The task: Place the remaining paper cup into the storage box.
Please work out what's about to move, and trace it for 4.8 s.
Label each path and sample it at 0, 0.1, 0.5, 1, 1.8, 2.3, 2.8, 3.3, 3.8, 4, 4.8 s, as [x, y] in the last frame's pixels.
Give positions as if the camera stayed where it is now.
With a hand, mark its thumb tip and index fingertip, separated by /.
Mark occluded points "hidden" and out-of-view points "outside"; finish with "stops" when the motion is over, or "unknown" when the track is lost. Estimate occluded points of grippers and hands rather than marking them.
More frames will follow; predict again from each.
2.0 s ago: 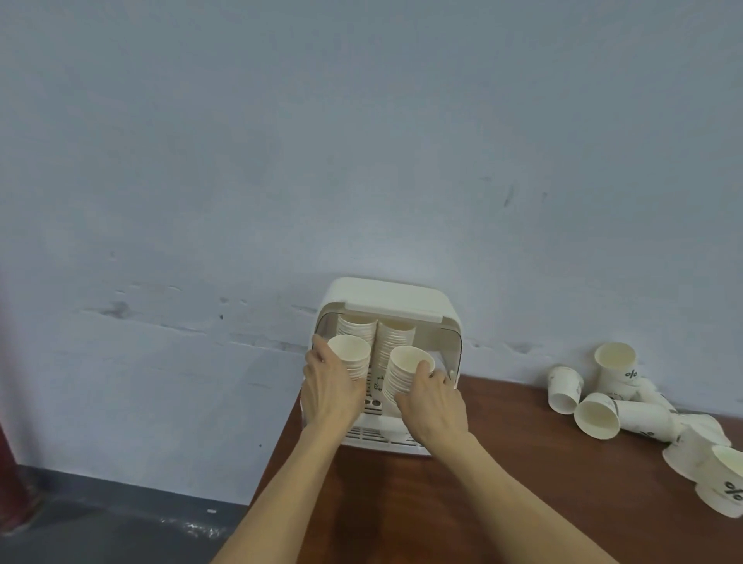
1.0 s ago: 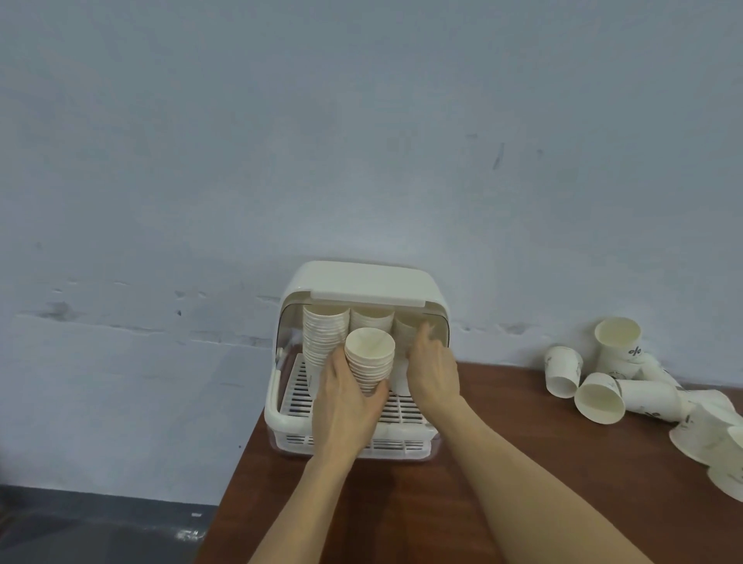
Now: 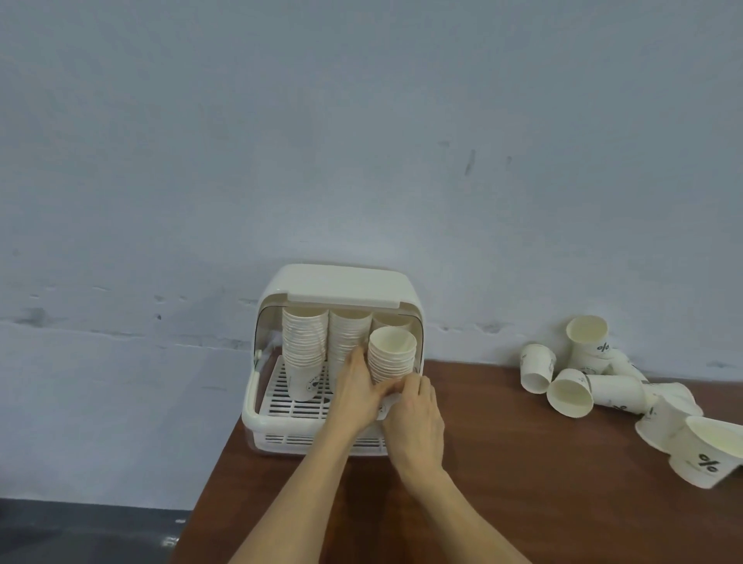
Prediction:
paper cup with percent sign: [705, 451] [705, 451] [705, 451] [705, 451] [698, 444] [660, 413] [624, 397] [370, 391] [299, 389] [296, 392] [295, 399]
paper cup with blue logo: hidden hidden outside outside outside [737, 439] [714, 429] [434, 393] [342, 391] [338, 394] [342, 398]
left hand: [405, 380]/[374, 348] [406, 379]/[375, 347] [391, 407]/[384, 387] [604, 483]/[570, 431] [702, 462]/[697, 448] [666, 424]/[665, 404] [639, 414]/[620, 392] [370, 397]/[356, 394] [286, 395]/[284, 383] [283, 397]/[279, 385] [422, 413]/[409, 391]
right hand: [397, 405]/[396, 388] [399, 404]/[397, 387] [419, 418]/[416, 401] [637, 501]/[632, 482] outside outside outside/[738, 446] [468, 400]/[467, 395] [371, 392]/[363, 390] [367, 404]/[359, 399] [497, 416]/[488, 399]

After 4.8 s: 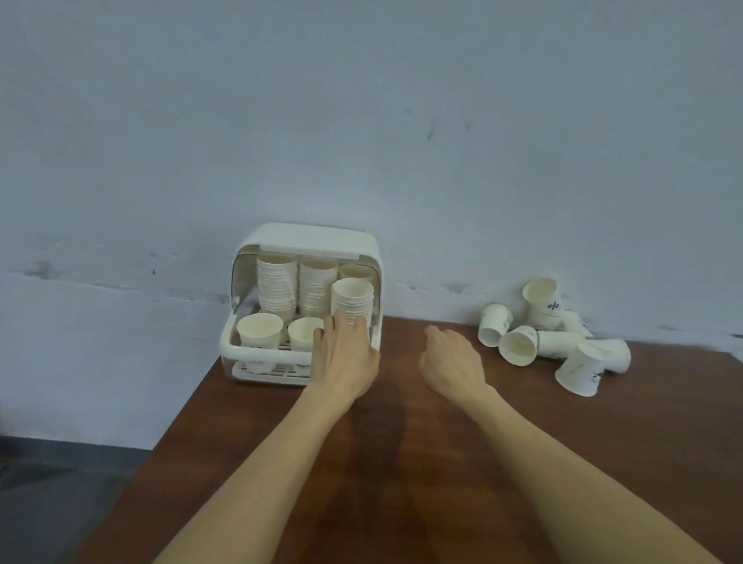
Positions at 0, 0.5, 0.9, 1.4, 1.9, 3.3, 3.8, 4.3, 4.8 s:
paper cup with line drawing: [519, 345] [519, 345] [520, 343] [519, 340] [501, 341] [255, 288] [267, 327] stops
white paper cup: [582, 369] [582, 369] [576, 365] [569, 363] [543, 382] [315, 297] [312, 333] [305, 332] [305, 332]
left hand: [368, 344]/[360, 327] [503, 364]/[497, 348] [536, 362]/[520, 356] [519, 349]/[516, 344] [495, 339]/[495, 334] [233, 294]/[237, 297] [237, 347]/[249, 331] [330, 336]/[336, 312] [477, 346]/[481, 336]
right hand: [434, 349]/[430, 337] [576, 371]/[572, 368] [598, 364]/[608, 339] [588, 356]/[587, 363] [563, 370]/[570, 356] [316, 302]/[320, 304] [324, 343]/[324, 348] [395, 352]/[391, 335] [562, 362]/[561, 359]

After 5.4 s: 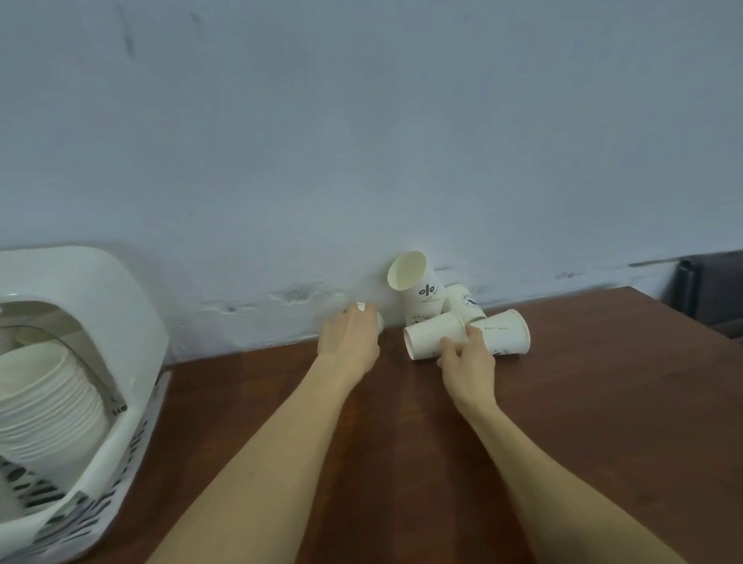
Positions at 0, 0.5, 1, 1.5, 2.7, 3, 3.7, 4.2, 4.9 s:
paper cup with line drawing: [371, 320] [358, 345] [337, 383] [172, 483] outside outside outside outside outside
white printed paper cup: [434, 336] [424, 337] [433, 382] [335, 481] outside outside outside stops
left hand: [364, 334]/[368, 310] [366, 325]/[367, 297] [308, 401]/[321, 366] [44, 538]/[92, 484] outside outside outside [311, 366]/[315, 345] [411, 289]/[412, 289]
right hand: [447, 339]/[455, 333] [452, 347]/[446, 353] [462, 402]/[448, 418] [371, 520]/[354, 513] outside outside outside [435, 389]/[431, 356] [515, 334]/[536, 326]

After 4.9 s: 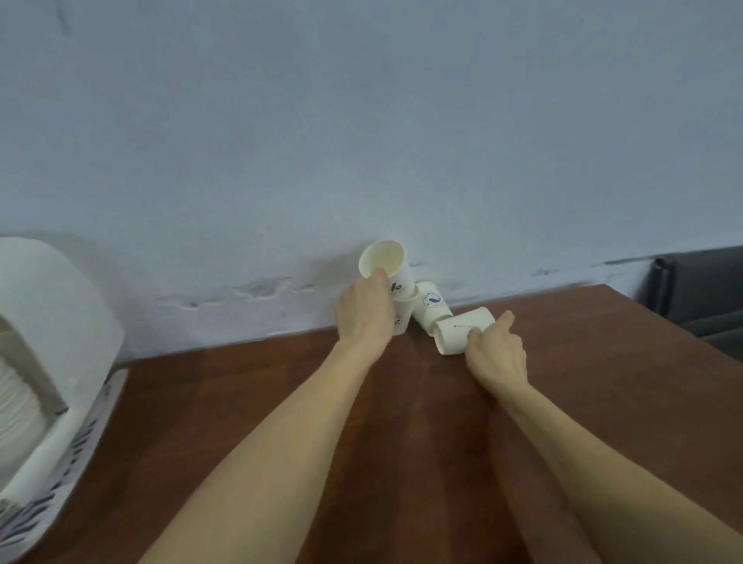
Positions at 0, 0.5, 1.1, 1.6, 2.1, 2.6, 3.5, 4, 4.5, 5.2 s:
paper cup with percent sign: [387, 266] [343, 286] outside outside outside outside outside stops
paper cup with small text: [463, 330] [416, 342] [45, 428] outside outside outside outside stops
paper cup with blue logo: [402, 315] [402, 315] [402, 315] [402, 315] [402, 315] [402, 315] [402, 315] [392, 295] [363, 300] outside
paper cup with blue logo: [431, 307] [431, 307] [431, 307] [431, 307] [431, 307] [431, 307] [431, 307] [427, 311] [413, 325] [133, 442]
left hand: [378, 285]/[380, 285] [328, 307]/[336, 308] outside outside outside outside [268, 359]/[281, 341] [385, 321]/[395, 297] [351, 305]/[356, 304] outside
right hand: [483, 332]/[505, 324] [446, 352]/[430, 343] [50, 445]/[84, 436] outside outside outside [386, 363]/[381, 347] [448, 298]/[446, 287] [406, 328]/[404, 295] [133, 438]/[160, 425]

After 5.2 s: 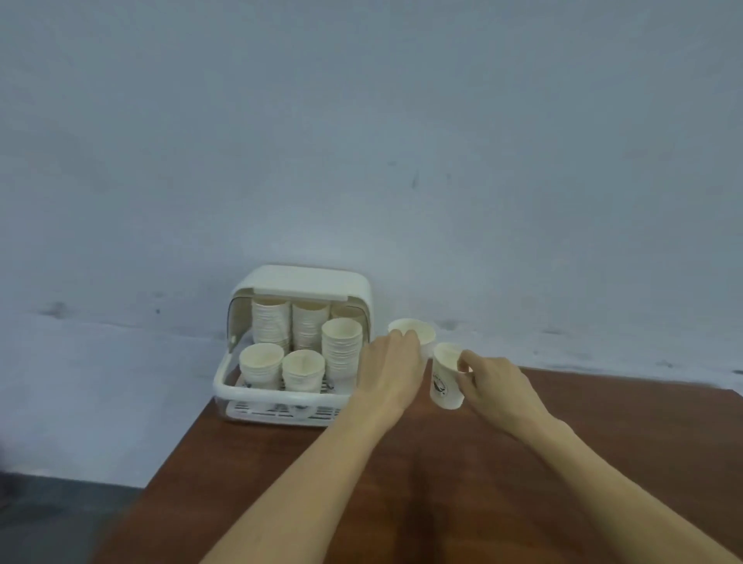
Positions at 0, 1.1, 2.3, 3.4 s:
paper cup with blue logo: [414, 341] [259, 359] stops
paper cup with blue logo: [448, 376] [296, 355] [296, 365] [296, 365]
clear storage box lid: [300, 293] [300, 293] [306, 304] [296, 339]
left hand: [409, 344]/[409, 341] [252, 367]/[257, 361] [247, 320]/[271, 303] [254, 408]/[263, 380]
right hand: [461, 371]/[465, 370] [317, 352]/[313, 352] [350, 327]/[340, 309] [337, 416]/[332, 388]

